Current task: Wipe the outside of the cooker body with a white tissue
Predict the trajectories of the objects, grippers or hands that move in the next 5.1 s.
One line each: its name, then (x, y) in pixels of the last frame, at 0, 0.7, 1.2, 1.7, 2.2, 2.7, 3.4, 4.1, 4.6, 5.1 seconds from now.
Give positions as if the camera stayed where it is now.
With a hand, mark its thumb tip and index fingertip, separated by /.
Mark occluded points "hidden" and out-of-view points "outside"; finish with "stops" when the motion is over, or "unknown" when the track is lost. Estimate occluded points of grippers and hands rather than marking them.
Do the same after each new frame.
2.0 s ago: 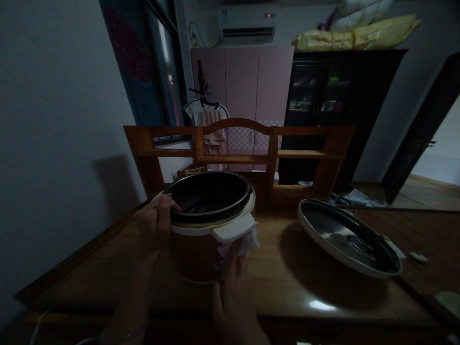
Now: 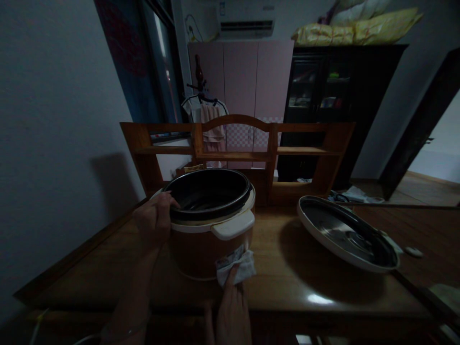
white tissue: (236, 266) (235, 269) (242, 264) (261, 216) (262, 206) (261, 211) (261, 208) (260, 225) (260, 220) (261, 218)
right hand: (218, 301)/(235, 271) (214, 304)/(235, 273) (217, 294)/(239, 265) (232, 242)/(255, 215) (263, 228)/(259, 206) (267, 222)/(255, 207) (264, 218)/(259, 203) (262, 229)/(253, 215) (260, 237)/(259, 218) unknown

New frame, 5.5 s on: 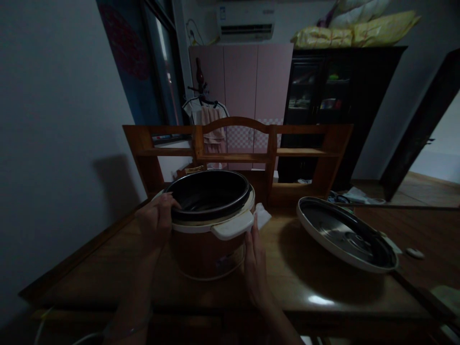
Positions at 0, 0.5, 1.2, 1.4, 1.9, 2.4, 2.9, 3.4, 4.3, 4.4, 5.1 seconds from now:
white tissue: (260, 218) (259, 222) (256, 227) (261, 214) (258, 230) (257, 231) (259, 222) (258, 225) (259, 219) (258, 224) (256, 232)
right hand: (251, 233)/(259, 216) (249, 237)/(257, 220) (252, 244)/(254, 226) (254, 230)/(258, 214) (253, 240)/(254, 229) (248, 244)/(256, 227) (250, 235)/(258, 219) (250, 239)/(258, 223) (254, 230)/(254, 216) (254, 235)/(254, 222) (251, 247)/(255, 228)

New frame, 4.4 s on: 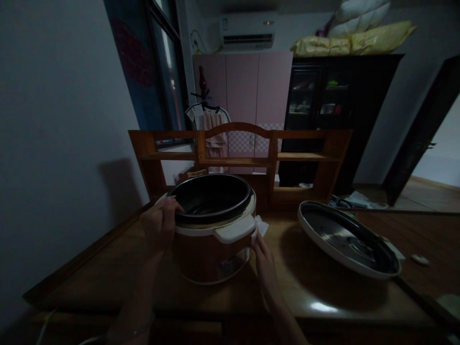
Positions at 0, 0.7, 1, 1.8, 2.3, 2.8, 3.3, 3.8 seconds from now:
white tissue: (259, 228) (257, 236) (255, 249) (254, 243) (253, 248) (259, 237) (254, 235) (259, 234)
right hand: (255, 240)/(255, 226) (252, 251)/(256, 232) (248, 263)/(255, 242) (241, 266)/(256, 240) (236, 271)/(255, 244) (242, 253)/(259, 233) (237, 260)/(254, 236) (244, 251)/(258, 232)

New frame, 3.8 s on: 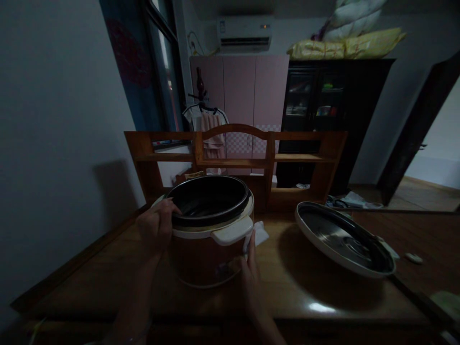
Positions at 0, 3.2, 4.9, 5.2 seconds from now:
white tissue: (257, 236) hidden (264, 252) (265, 252)

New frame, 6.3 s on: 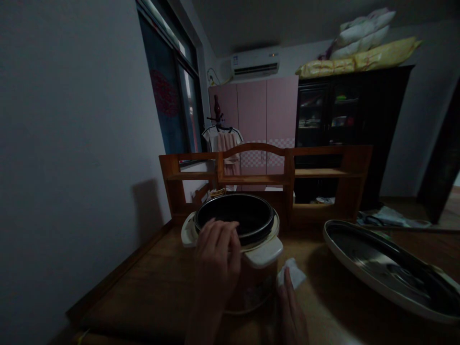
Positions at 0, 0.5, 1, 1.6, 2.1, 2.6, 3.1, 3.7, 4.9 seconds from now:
white tissue: (291, 275) (288, 274) (287, 273) (285, 274) (272, 282) (274, 277) (277, 271) (262, 292) (279, 269)
left hand: (236, 235)/(243, 227) (214, 229)/(222, 237) (215, 231)/(224, 236) (212, 230)/(220, 237) stops
right hand: (283, 290)/(285, 270) (280, 289)/(284, 270) (280, 291)/(284, 270) (278, 290)/(283, 269) (254, 307)/(272, 277) unknown

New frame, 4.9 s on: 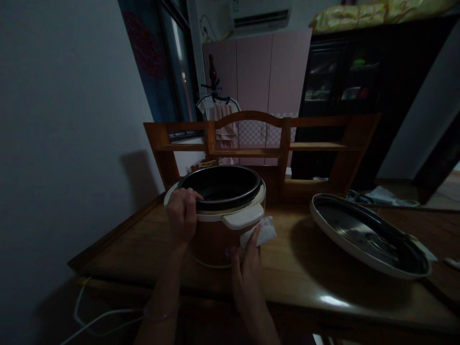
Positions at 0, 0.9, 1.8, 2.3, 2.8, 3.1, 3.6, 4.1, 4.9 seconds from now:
white tissue: (259, 233) (256, 234) (249, 242) (257, 229) (250, 232) (218, 239) (198, 254) (220, 242) (199, 270)
right hand: (237, 248)/(259, 229) (240, 254)/(256, 233) (230, 265)/(249, 241) (236, 253)/(255, 230) (229, 253)/(248, 228) (206, 272)/(212, 242) (197, 283)/(196, 266) (219, 267)/(212, 251) (198, 318)/(202, 272)

